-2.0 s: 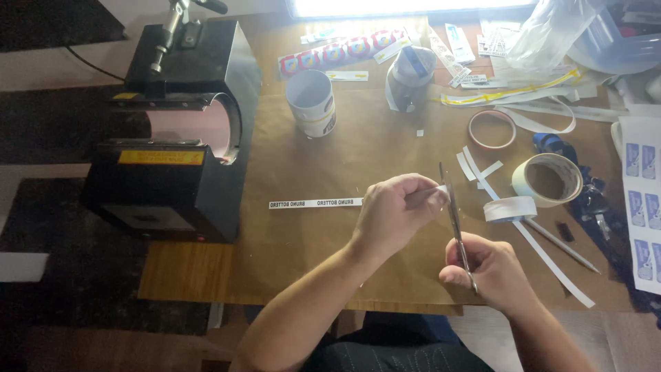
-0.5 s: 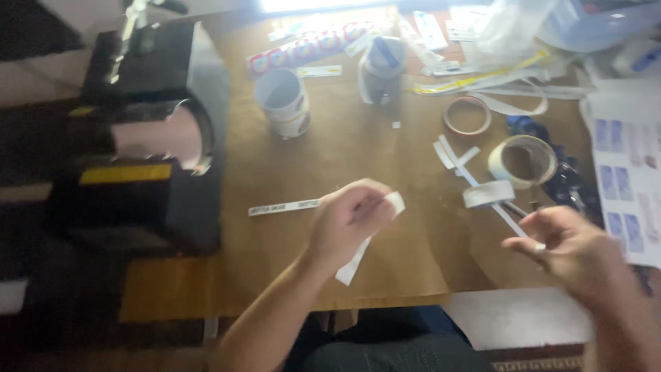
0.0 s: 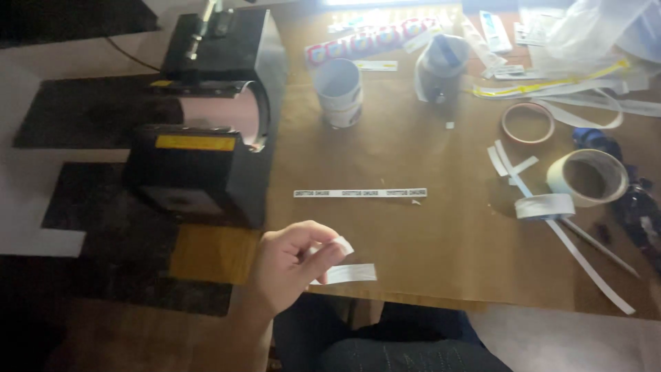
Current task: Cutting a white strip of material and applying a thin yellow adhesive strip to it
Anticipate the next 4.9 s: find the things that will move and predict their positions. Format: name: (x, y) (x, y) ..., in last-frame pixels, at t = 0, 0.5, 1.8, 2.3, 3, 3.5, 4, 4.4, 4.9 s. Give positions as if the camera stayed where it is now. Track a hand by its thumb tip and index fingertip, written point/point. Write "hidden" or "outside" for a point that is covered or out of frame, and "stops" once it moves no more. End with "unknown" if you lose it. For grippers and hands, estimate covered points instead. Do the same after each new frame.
white satin ribbon piece: (336, 274) (330, 283) (323, 284) (318, 281) (312, 283) (323, 296) (324, 297) (369, 259) (380, 253)
paper strip printed with names: (360, 193) (360, 193) (405, 178) (377, 192) stops
left hand: (343, 248)/(342, 254) (350, 243)/(338, 243) (347, 236)/(337, 236) (347, 222)/(336, 221) (349, 225)/(340, 228) (378, 231)/(385, 236) (379, 239)/(371, 217) (372, 232)/(370, 219) (374, 256)/(370, 231)

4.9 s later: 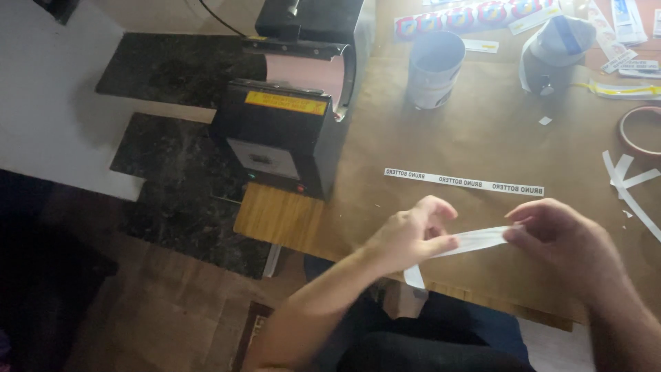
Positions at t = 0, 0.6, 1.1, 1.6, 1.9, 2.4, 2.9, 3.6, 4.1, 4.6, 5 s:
white satin ribbon piece: (460, 243) (457, 205) (450, 201) stops
paper strip printed with names: (462, 182) (462, 182) (461, 181) (460, 184) (457, 198) (452, 202) (457, 198) (446, 199) (448, 197) (446, 195) (454, 195)
left hand: (458, 244)/(453, 218) (388, 192)/(378, 176) (390, 166)/(401, 166) (398, 170)/(401, 172) (389, 183)/(395, 190) (393, 200)/(404, 191) (457, 260)/(446, 206) (437, 262)/(439, 206) (423, 250)/(417, 197) (425, 251)/(415, 194) (428, 249)/(417, 192)
right hand: (506, 233)/(511, 223) (532, 213)/(543, 210) (536, 192)/(535, 187) (533, 193)/(532, 202) (537, 212)/(530, 211) (537, 225)/(520, 210) (534, 231)/(527, 204) (540, 240)/(519, 207) (539, 231)/(518, 211) (542, 233)/(514, 211) (550, 225)/(528, 209)

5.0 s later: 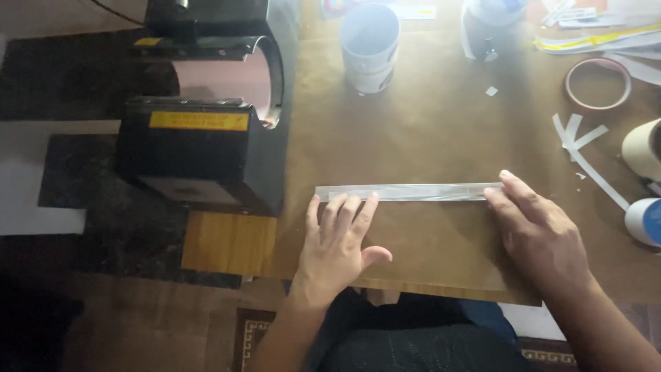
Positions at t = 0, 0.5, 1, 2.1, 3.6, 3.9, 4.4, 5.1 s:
paper strip printed with names: (412, 192) (412, 193) (412, 192) (411, 191) (366, 202) (391, 204) (389, 204) (395, 203)
left hand: (395, 256)/(373, 196) (394, 255)/(381, 198) (395, 254)/(380, 197) (388, 268)/(377, 210) (344, 187)/(349, 174) (310, 248)/(262, 208) (377, 275)/(362, 223) (374, 260)/(349, 208)
right hand: (512, 207)/(489, 193) (513, 206)/(486, 194) (499, 205)/(501, 180) (471, 199)/(472, 194) (414, 227)/(417, 216) (456, 209)/(453, 210) (453, 201)/(450, 212) (455, 200)/(453, 212)

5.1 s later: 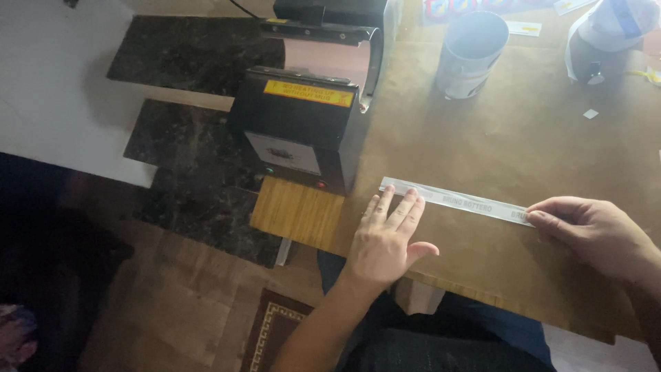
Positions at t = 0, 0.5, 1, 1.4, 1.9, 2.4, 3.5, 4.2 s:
paper strip printed with names: (467, 205) (469, 203) (484, 202) (495, 197) (492, 197) (492, 199) (497, 198) (502, 197)
right hand: (531, 215)/(525, 227) (532, 215)/(526, 229) (550, 212)/(545, 211) (573, 240)/(566, 227) (551, 256)/(560, 224) (540, 265)/(552, 224) (549, 270)/(571, 225) (534, 270)/(558, 218)

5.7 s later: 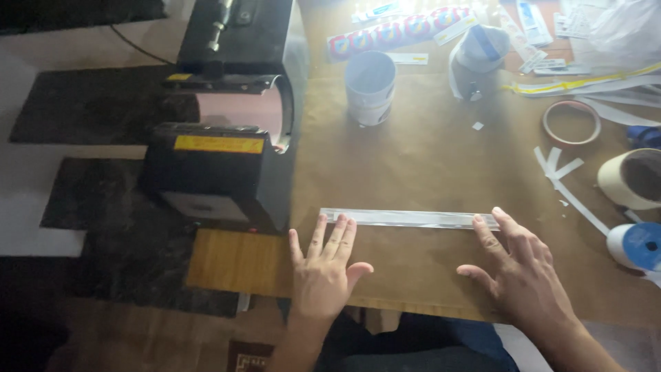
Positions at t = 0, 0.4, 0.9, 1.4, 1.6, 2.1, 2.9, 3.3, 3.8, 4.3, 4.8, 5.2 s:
thin orange tape roll: (571, 123) (571, 123) (564, 121) (471, 205) (440, 237) (449, 247) (450, 263) (452, 262) (451, 273) (455, 290) (459, 301) (461, 304)
left hand: (374, 268)/(353, 220) (375, 277)/(354, 227) (395, 285)/(384, 247) (407, 229)/(400, 198) (418, 234)/(436, 237) (442, 270)/(451, 271) (454, 293)/(453, 291) (436, 285)/(442, 288) (422, 286)/(431, 295) (438, 325)/(440, 320) (457, 336)/(450, 339) (457, 339)/(453, 341)
right hand: (462, 274)/(479, 221) (608, 155)/(611, 140) (561, 146)/(563, 147) (497, 241)/(488, 233) (479, 255)/(458, 250) (480, 243)/(487, 216) (470, 265)/(467, 262) (583, 271)/(578, 289) (515, 277)/(516, 257) (498, 245)/(479, 267) (489, 273)/(475, 277) (487, 277)/(485, 281)

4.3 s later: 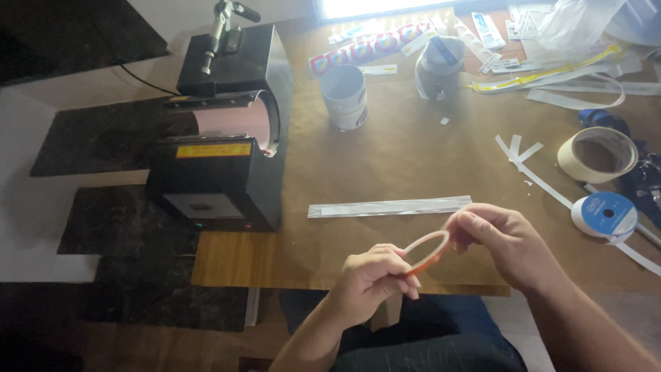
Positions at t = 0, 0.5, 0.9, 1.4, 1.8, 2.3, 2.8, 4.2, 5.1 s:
thin orange tape roll: (423, 254) (429, 265) (431, 268) (429, 272) (426, 272) (420, 271) (413, 268) (399, 259) (397, 256)
left hand: (407, 282)/(411, 281) (427, 294)/(422, 298) (427, 296)/(425, 299) (423, 297)/(419, 302) (417, 295)/(417, 301) (411, 286)/(418, 292) (393, 262)/(414, 264) (390, 267)/(395, 275) (389, 267)/(389, 270)
right hand: (461, 215)/(448, 238) (456, 241)/(446, 248) (456, 246)/(457, 251) (460, 260)/(441, 241) (458, 261)/(456, 249) (452, 276)/(448, 250) (440, 280)/(446, 264) (416, 256)/(430, 251) (409, 256)/(424, 248)

